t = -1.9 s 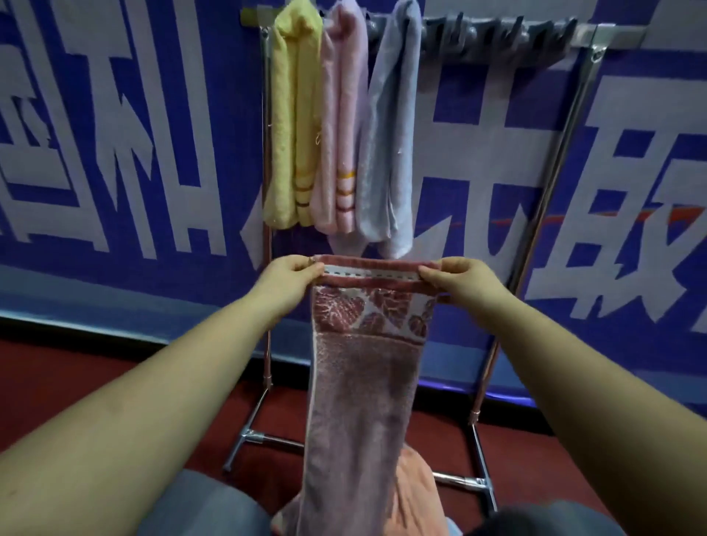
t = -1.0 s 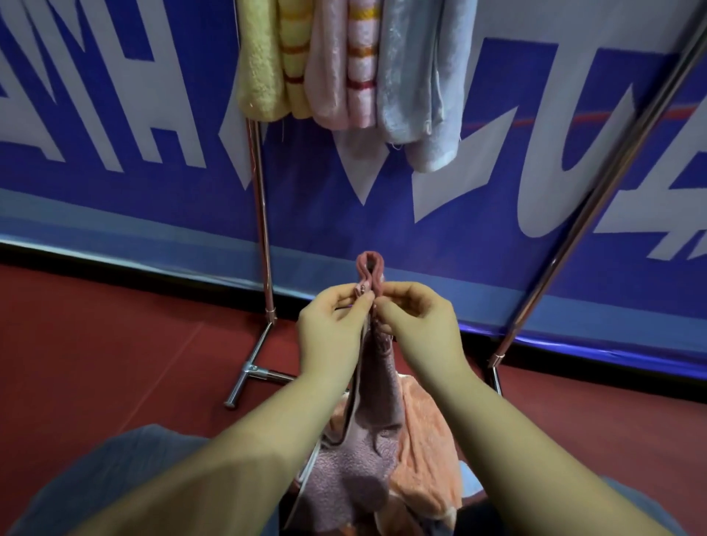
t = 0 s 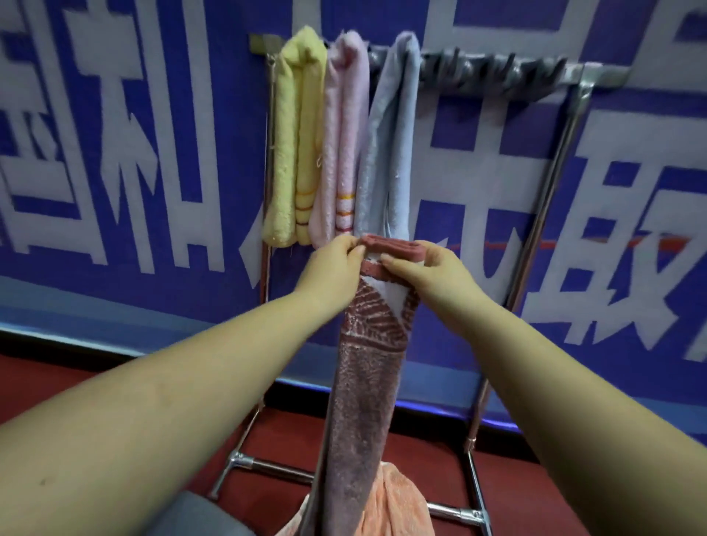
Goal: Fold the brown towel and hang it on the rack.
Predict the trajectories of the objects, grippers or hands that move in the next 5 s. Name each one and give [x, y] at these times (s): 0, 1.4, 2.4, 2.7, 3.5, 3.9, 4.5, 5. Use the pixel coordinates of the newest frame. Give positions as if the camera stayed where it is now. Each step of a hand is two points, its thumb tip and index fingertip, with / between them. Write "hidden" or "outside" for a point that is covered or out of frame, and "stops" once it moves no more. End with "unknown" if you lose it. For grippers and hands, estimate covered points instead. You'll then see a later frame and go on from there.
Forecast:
brown towel: [362, 403] [396, 346] [336, 437] [342, 436] [359, 422] [346, 456] [355, 429] [343, 447]
left hand: [359, 240]/[366, 243] [389, 250]/[402, 262] [343, 382]/[353, 387] [361, 389]/[365, 396] [343, 399]/[344, 414] [368, 410]/[368, 421] [342, 397]/[340, 414] [353, 399]/[355, 409]
right hand: [379, 258]/[376, 250] [442, 158]/[433, 165] [407, 386]/[405, 388] [387, 371]/[381, 365] [406, 373]/[421, 399] [364, 386]/[348, 420] [383, 380]/[393, 409] [356, 395]/[356, 418]

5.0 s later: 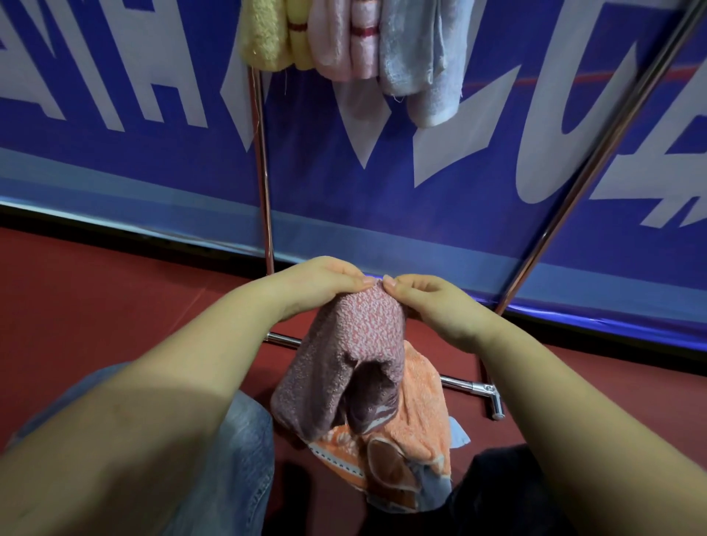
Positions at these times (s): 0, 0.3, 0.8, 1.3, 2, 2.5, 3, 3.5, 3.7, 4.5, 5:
brown towel: [359, 337] [366, 322] [400, 258] [467, 139] outside outside [487, 4] outside outside outside outside
left hand: [372, 284]/[374, 296] [378, 270]/[385, 284] [463, 148]/[469, 179] outside outside outside outside outside outside outside [474, 96]/[471, 59]
right hand: [377, 280]/[375, 306] [380, 274]/[387, 304] [458, 126]/[455, 181] outside outside outside outside outside outside outside [545, 65]/[536, 61]

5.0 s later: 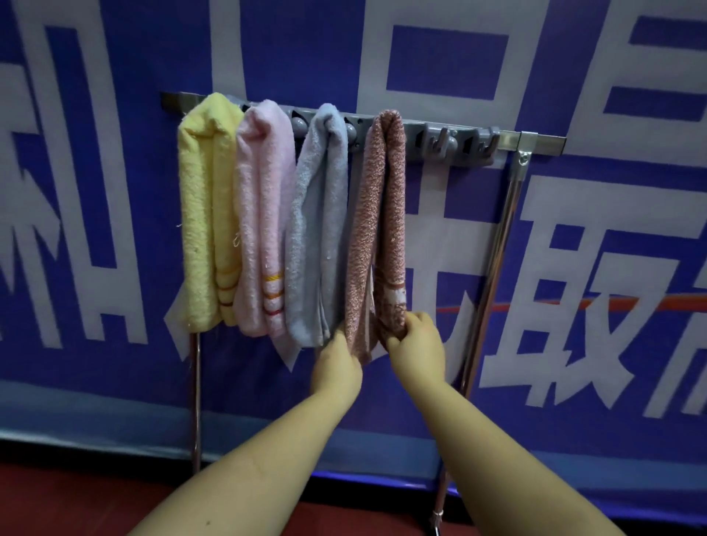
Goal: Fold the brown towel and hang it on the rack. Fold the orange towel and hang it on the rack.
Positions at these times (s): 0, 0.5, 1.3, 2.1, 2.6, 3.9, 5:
brown towel: [378, 232] [386, 265] stops
left hand: [353, 353]/[351, 323] [333, 380]/[336, 333] outside/[276, 490] outside outside [212, 529]/[209, 526] [277, 529]/[268, 531]
right hand: [395, 336]/[389, 332] [369, 365]/[379, 325] outside/[316, 506] outside outside [370, 497]/[382, 512] [351, 462]/[352, 477]

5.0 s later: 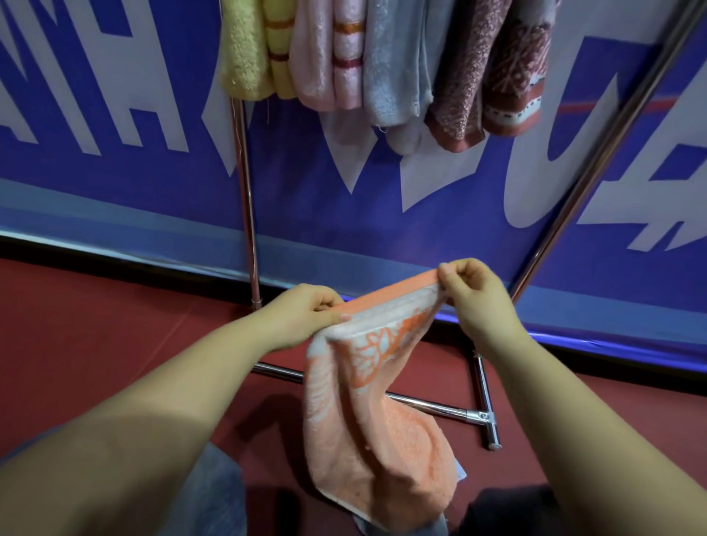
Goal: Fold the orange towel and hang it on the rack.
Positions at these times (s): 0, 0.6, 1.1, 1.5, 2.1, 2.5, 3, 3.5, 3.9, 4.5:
orange towel: [370, 414] [379, 428] [389, 403] [393, 402] [384, 411] [397, 406] [396, 355] hidden hidden hidden
left hand: [356, 317]/[344, 322] [373, 305]/[370, 308] [340, 306]/[332, 310] [345, 290]/[347, 295] [373, 291]/[383, 287] [372, 282]/[388, 291] [322, 156]/[342, 170] unknown
right hand: [440, 265]/[442, 279] [372, 316]/[371, 294] [443, 292]/[441, 293] [440, 282]/[442, 279] [377, 307]/[362, 289] [389, 316]/[388, 262] [458, 242]/[476, 249] unknown

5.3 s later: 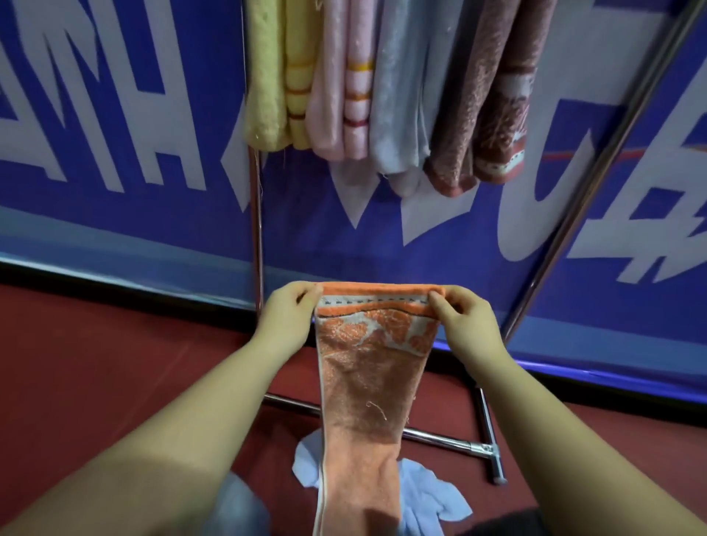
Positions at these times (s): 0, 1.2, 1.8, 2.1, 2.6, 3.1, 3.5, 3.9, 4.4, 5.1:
orange towel: [365, 409] [361, 412] [381, 348] [425, 193] [454, 143] [463, 191] [380, 355] [346, 409] [354, 406] [351, 429]
left hand: [318, 286]/[326, 292] [362, 296]/[359, 288] [372, 195]/[390, 198] outside outside outside/[497, 33] [380, 277]/[406, 291] [371, 339]/[382, 344] [386, 340]/[389, 346] [377, 359]/[382, 376]
right hand: [432, 292]/[423, 299] [369, 314]/[352, 296] [396, 228]/[392, 207] outside unknown

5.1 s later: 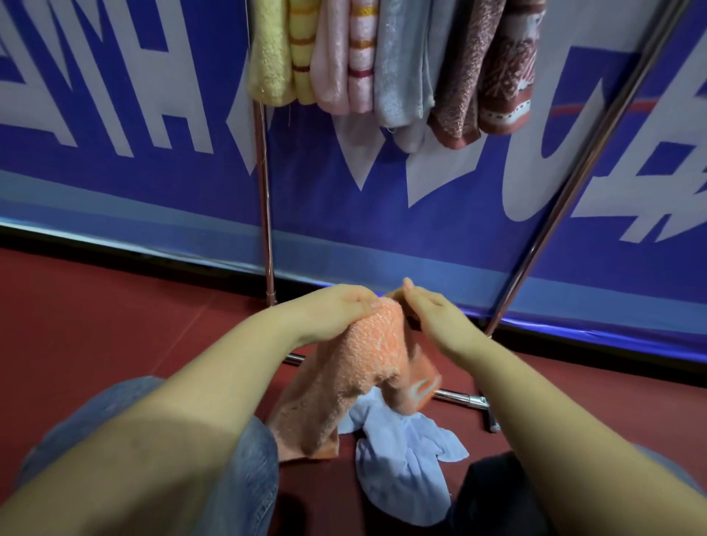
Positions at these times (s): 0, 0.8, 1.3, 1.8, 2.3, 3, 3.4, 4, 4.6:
orange towel: [356, 365] [356, 354] [363, 352] [403, 318] [427, 300] [384, 347] [391, 317] [674, 44] outside
left hand: [380, 303]/[384, 318] [377, 298]/[381, 311] [381, 283]/[384, 306] [348, 329]/[333, 348] [278, 347]/[286, 344] [381, 270]/[393, 276] [414, 208]/[422, 226] outside outside
right hand: [400, 281]/[380, 315] [381, 286]/[365, 321] [380, 277]/[387, 313] [479, 217]/[469, 254] [501, 203]/[484, 223] [380, 266]/[392, 296] [432, 194]/[431, 235] outside outside

